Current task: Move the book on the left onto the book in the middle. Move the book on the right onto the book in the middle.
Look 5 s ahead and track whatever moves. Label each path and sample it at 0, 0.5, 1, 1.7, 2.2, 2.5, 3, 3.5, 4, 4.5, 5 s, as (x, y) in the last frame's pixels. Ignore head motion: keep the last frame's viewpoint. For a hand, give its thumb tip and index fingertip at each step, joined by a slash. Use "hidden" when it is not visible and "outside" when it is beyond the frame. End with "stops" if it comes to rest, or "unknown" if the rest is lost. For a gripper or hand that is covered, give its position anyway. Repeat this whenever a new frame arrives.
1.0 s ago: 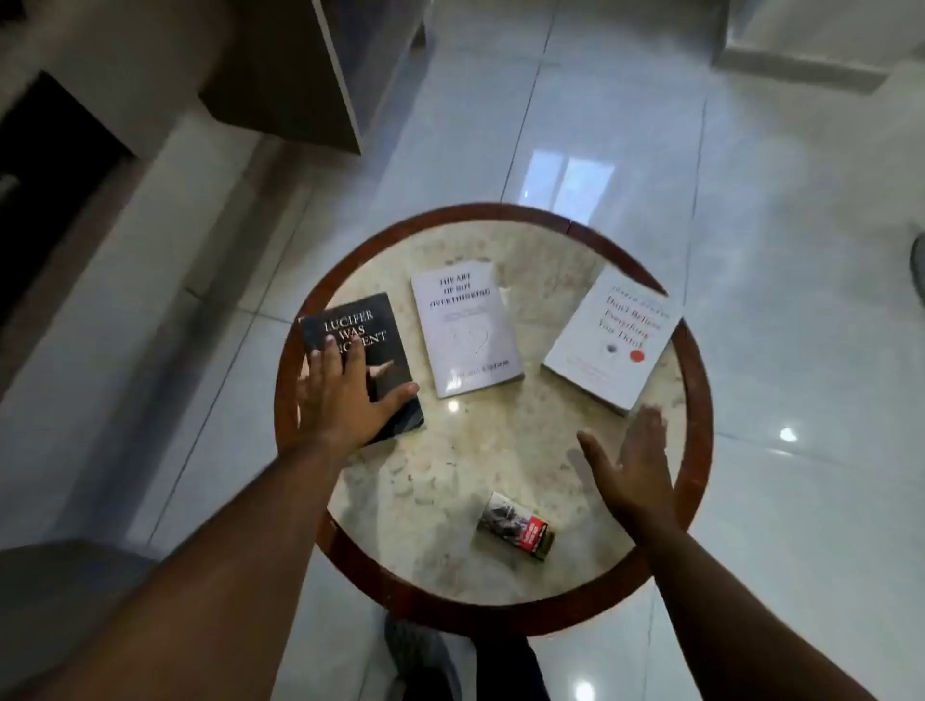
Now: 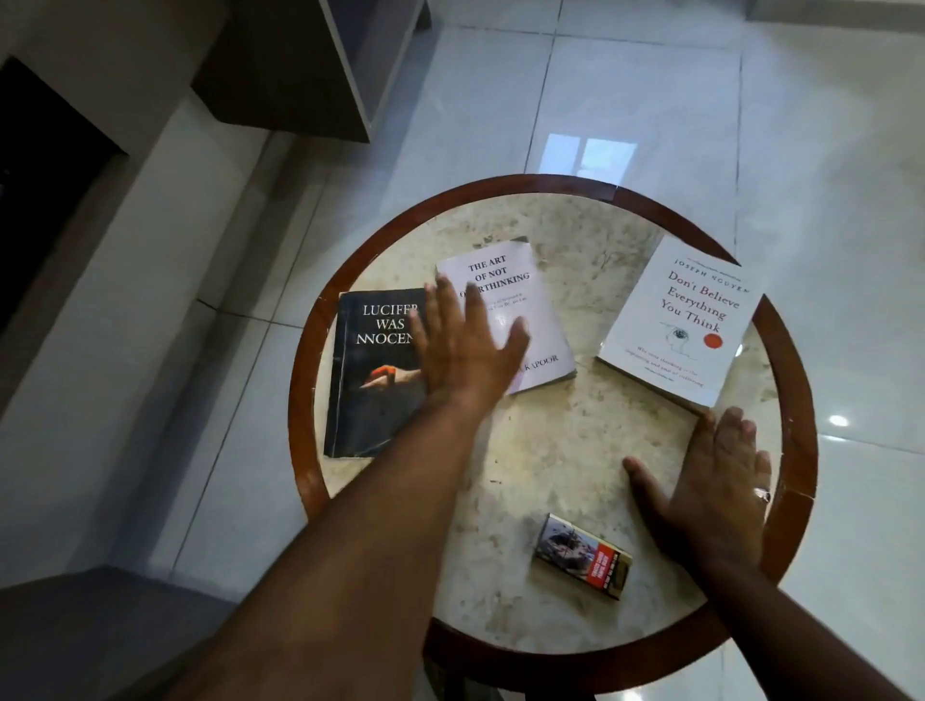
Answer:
pale lilac book 'The Art of Not Overthinking': (504, 317) (530, 330) (532, 305) (376, 368) (384, 372) (384, 369) (387, 369) (387, 369) hidden hidden hidden
white book 'Don't Believe Everything You Think': (681, 321) (681, 321) (681, 321) (681, 321) (681, 321) (681, 321) (692, 321) (629, 323) (408, 339) (383, 378) (385, 370)
left hand: (521, 315)/(466, 281) (593, 370)/(545, 298) (565, 313)/(487, 228) (448, 372)/(334, 335) (448, 354)/(342, 335) (451, 352)/(345, 332) (733, 372)/(678, 287) (670, 379)/(607, 276) (469, 354)/(348, 295) (438, 388)/(329, 349) (413, 368)/(322, 353)
right hand: (631, 459)/(715, 413) (632, 457)/(714, 416) (635, 456)/(714, 415) (629, 450)/(708, 401) (635, 461)/(715, 414) (636, 460)/(714, 415) (636, 456)/(717, 425) (636, 456)/(719, 423) (628, 465)/(703, 414) (624, 470)/(694, 414) (622, 442)/(685, 410)

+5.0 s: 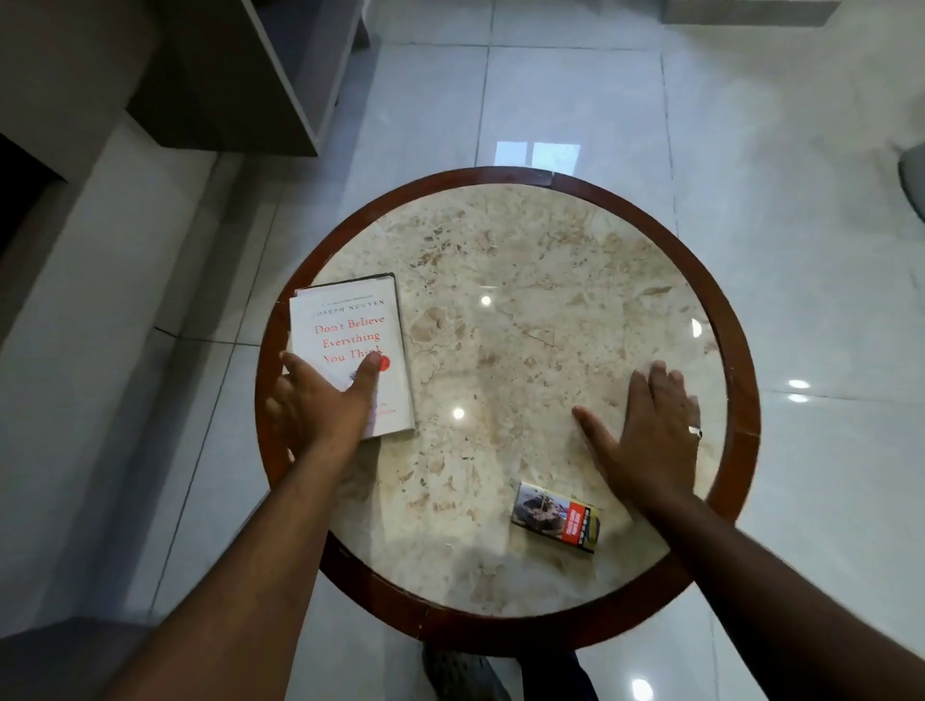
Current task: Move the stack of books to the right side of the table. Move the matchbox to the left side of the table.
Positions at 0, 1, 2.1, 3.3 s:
black book 'Lucifer Was Innocent': (351, 357) (485, 265) (613, 301) (623, 309)
white book 'Don't Believe Everything You Think': (348, 361) (476, 300) (624, 308) (630, 309)
small matchbox with red label: (556, 517) (556, 517) (556, 517) (381, 391)
left hand: (376, 357)/(284, 353) (441, 274)/(420, 266) (590, 293)/(571, 318) (392, 443)/(381, 353)
right hand: (582, 404)/(637, 370) (527, 276)/(530, 263) (656, 269)/(659, 299) (534, 494)/(582, 422)

